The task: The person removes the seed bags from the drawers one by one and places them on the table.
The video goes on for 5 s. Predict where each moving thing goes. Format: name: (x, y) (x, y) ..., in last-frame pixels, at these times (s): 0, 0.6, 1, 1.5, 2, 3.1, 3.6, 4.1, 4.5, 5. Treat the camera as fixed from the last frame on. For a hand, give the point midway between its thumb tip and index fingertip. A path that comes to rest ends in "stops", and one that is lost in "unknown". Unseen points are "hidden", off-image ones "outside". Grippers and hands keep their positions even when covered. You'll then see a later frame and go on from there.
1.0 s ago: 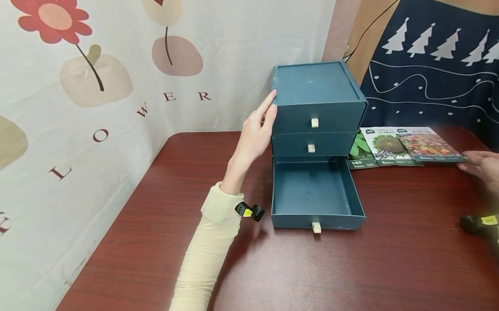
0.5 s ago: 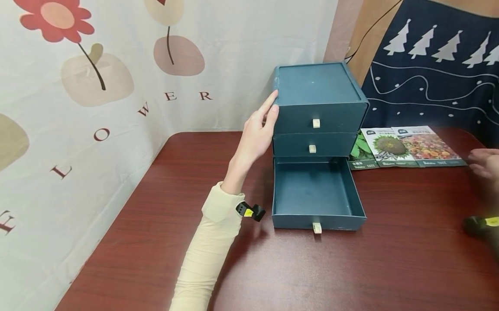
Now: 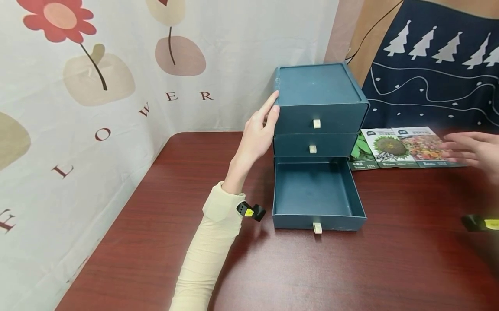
blue drawer with cream pull tab: (317, 200) (317, 200) (317, 200) (317, 200) (317, 200) (317, 196) (315, 190) (312, 183) (311, 176) (311, 168)
right hand: (438, 132) (401, 139) (380, 151) (353, 178) (329, 220) (313, 232) (310, 221) (306, 204) (304, 189) (304, 176)

